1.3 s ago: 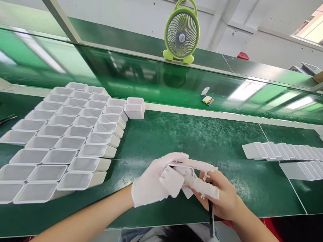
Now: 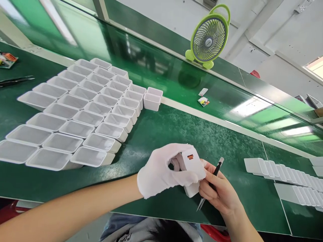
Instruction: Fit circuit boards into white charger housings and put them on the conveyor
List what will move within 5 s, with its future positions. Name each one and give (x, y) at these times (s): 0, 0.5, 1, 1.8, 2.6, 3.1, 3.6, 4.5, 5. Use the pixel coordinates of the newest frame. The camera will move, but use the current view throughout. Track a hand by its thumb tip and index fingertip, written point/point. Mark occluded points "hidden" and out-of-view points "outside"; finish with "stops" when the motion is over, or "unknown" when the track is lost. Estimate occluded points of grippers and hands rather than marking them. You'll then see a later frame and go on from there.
white charger with wired plug cap: (191, 165) (215, 118) (226, 108) (211, 104) stops
black tweezers: (211, 183) (227, 120) (200, 100) (197, 124) hidden hidden hidden (250, 201) (242, 204)
white charger housing: (152, 101) (152, 101) (159, 105) (173, 127) (195, 164) (199, 173) (197, 172) (187, 157) (186, 158)
circuit board with wired plug cap: (203, 101) (203, 101) (203, 101) (198, 118) hidden hidden hidden (218, 174) (212, 174)
left hand: (197, 175)/(193, 151) (173, 127)/(169, 113) (171, 117)/(169, 118) (175, 130)/(168, 116) (194, 171)/(197, 146) (204, 189)/(203, 155) (201, 188)/(199, 156) (188, 146)/(204, 169) (188, 148)/(201, 161)
right hand: (203, 168)/(202, 172) (219, 120)/(222, 123) (200, 102)/(205, 99) (197, 127)/(195, 118) unknown

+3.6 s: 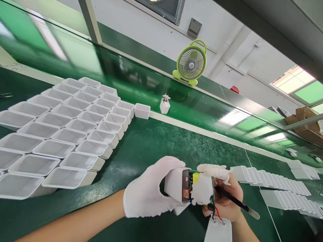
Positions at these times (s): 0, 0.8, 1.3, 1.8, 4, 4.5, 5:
black tweezers: hidden (228, 209) (221, 213) (246, 212) hidden (229, 211) (230, 214)
white charger housing: (178, 185) (163, 171) (164, 171) (177, 182) (175, 184) stops
circuit board with wired plug cap: hidden (185, 184) (177, 184) (197, 195) hidden (186, 183) (186, 184)
left hand: (184, 202)/(183, 168) (169, 159)/(186, 181) (170, 161)/(183, 173) (183, 200)/(184, 166) (179, 199)/(184, 167) (180, 201)/(183, 167) (183, 201)/(185, 169)

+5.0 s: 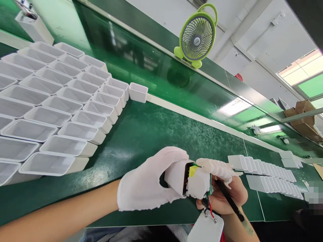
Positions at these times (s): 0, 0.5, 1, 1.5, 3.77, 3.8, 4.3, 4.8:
black tweezers: (233, 205) (231, 205) (221, 199) (218, 201) (198, 163) (199, 163) (201, 105) (186, 188)
white charger housing: (178, 177) (179, 178) (197, 186) (202, 204) (195, 195) (196, 195) (203, 106) hidden
circuit board with wired plug cap: hidden (196, 182) (201, 187) (203, 210) (198, 166) (199, 166) (204, 100) hidden
left hand: (183, 190)/(187, 158) (184, 191)/(188, 159) (183, 201)/(184, 157) unknown
right hand: (196, 203)/(206, 164) (192, 204)/(200, 165) (186, 207)/(192, 159) (195, 215)/(188, 172) (193, 172)/(175, 168) (193, 174)/(173, 166) (196, 104)/(198, 103) (181, 188)/(191, 183)

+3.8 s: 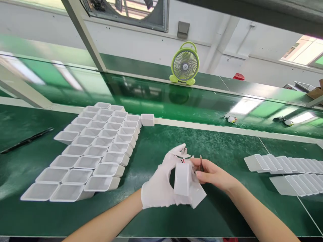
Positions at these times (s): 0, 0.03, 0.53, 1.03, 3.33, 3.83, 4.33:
black tweezers: (201, 166) (201, 166) (199, 115) (202, 195) (148, 134) (158, 121) hidden
white charger housing: (182, 179) (183, 180) (198, 117) (109, 88) stops
circuit board with wired plug cap: (183, 162) (183, 162) (198, 112) (109, 80) stops
row of white charger housings: hidden hidden hidden hidden (136, 141) (139, 139) (140, 134)
white charger housing: hidden hidden hidden hidden (148, 155) (146, 152) (144, 149)
white charger housing: hidden hidden hidden hidden (136, 150) (139, 147) (137, 143)
left hand: (190, 168)/(182, 160) (190, 169)/(183, 159) (166, 146)/(159, 133) (167, 128)/(159, 123) unknown
right hand: (195, 174)/(184, 175) (195, 174)/(182, 174) (194, 115)/(196, 114) (197, 196)/(205, 190) (142, 139)/(147, 124) (151, 126)/(154, 124) unknown

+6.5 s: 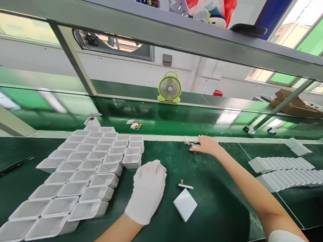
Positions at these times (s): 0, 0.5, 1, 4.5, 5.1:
black tweezers: (195, 145) (209, 177) (210, 201) hidden (209, 205)
white charger housing: (151, 168) (174, 172) (188, 201) (184, 207) (185, 207)
circuit board with wired plug cap: (194, 144) (186, 161) (191, 189) hidden (182, 188)
left hand: (159, 172)/(160, 171) (172, 179)/(168, 163) (177, 202)/(180, 174) (184, 209)/(182, 181) (185, 208)/(184, 182)
right hand: (193, 148)/(198, 144) (192, 171)/(189, 153) (189, 205)/(186, 175) unknown

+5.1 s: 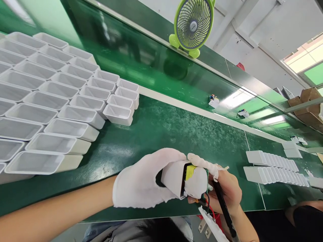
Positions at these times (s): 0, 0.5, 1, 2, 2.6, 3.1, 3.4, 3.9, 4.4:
black tweezers: (225, 210) (223, 213) (234, 187) (216, 190) (205, 190) (184, 160) (193, 93) (213, 93) (218, 89)
white charger housing: (175, 178) (183, 185) (186, 188) (162, 159) (152, 163) hidden (191, 86) (180, 61) (180, 61)
circuit board with wired plug cap: (195, 182) (192, 184) (191, 175) (161, 155) (147, 156) hidden (194, 77) (180, 54) (180, 54)
white charger housing: (118, 114) (118, 114) (118, 114) (118, 114) (118, 114) (118, 114) (121, 112) (159, 131) (162, 135)
circuit board with wired plug cap: (243, 114) (243, 114) (243, 114) (243, 114) (243, 114) (243, 114) (243, 114) (210, 94) (209, 89)
left hand: (182, 192)/(186, 161) (177, 198)/(184, 162) (179, 175)/(179, 160) (178, 156)/(167, 156) (176, 160)/(167, 154) (175, 190)/(180, 143) (146, 125)/(143, 104) (155, 141)/(170, 135) (161, 140)/(161, 120)
right hand: (193, 192)/(199, 185) (185, 197)/(193, 165) (207, 176)/(200, 167) (186, 165)/(187, 179) (178, 168)/(172, 177) (184, 182)/(162, 154) (179, 95)/(184, 95) (204, 94)/(208, 91) (204, 91)/(205, 88)

